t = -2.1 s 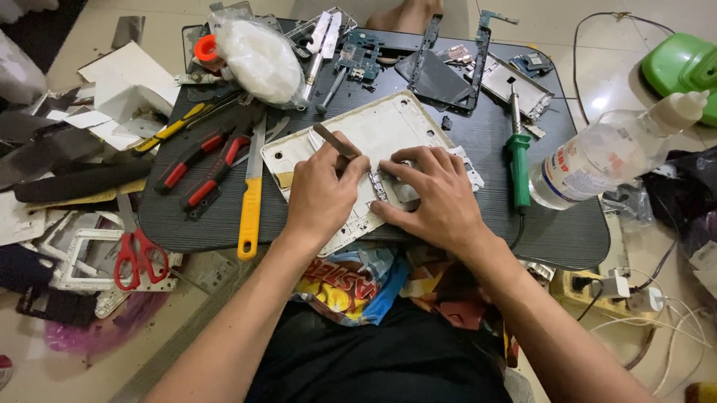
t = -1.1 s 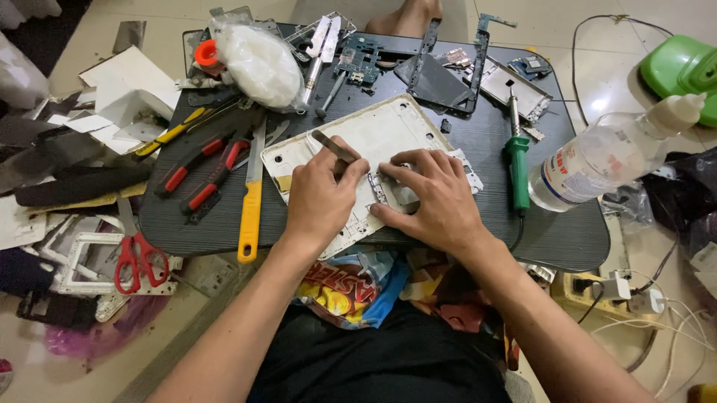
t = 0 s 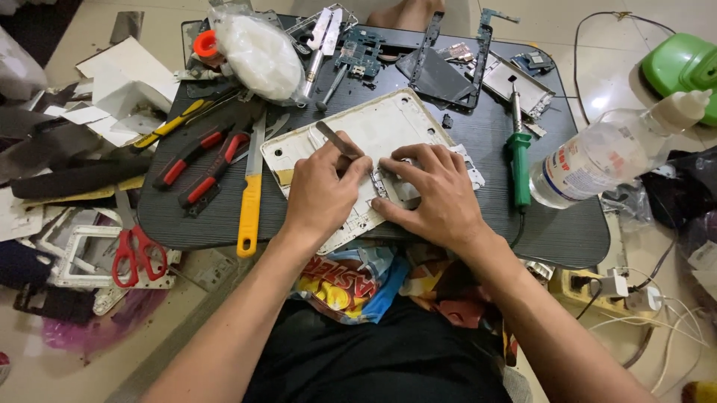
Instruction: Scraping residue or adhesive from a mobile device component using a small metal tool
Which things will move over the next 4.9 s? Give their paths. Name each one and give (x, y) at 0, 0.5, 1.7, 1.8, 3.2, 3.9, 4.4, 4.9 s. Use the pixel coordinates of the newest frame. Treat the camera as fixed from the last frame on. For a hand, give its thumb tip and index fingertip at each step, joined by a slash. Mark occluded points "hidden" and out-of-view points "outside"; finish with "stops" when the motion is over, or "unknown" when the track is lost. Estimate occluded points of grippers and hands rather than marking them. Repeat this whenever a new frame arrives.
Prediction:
right hand: (374, 204)/(380, 161) (374, 204)/(378, 161) (374, 204)/(378, 163) (374, 204)/(377, 162) (373, 202)/(377, 161) (387, 197)/(411, 180) (385, 199)/(408, 175) (385, 201)/(408, 175)

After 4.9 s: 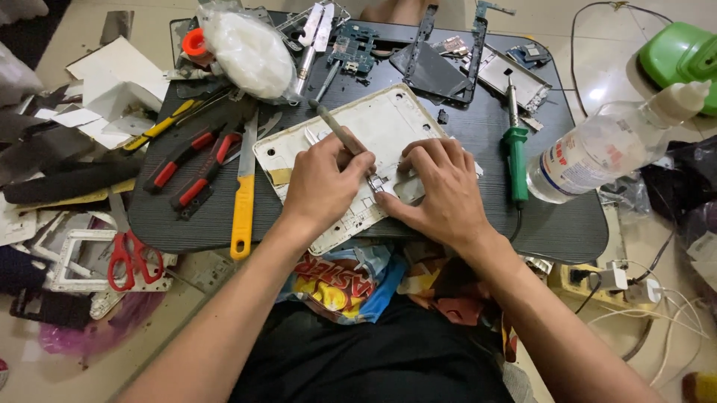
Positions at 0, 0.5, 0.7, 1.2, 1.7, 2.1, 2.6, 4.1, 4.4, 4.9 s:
flat metal scraping tool: (344, 137) (348, 143) (346, 138) (354, 132) (354, 137) (346, 136) (346, 136) (360, 132) (364, 143) (357, 135)

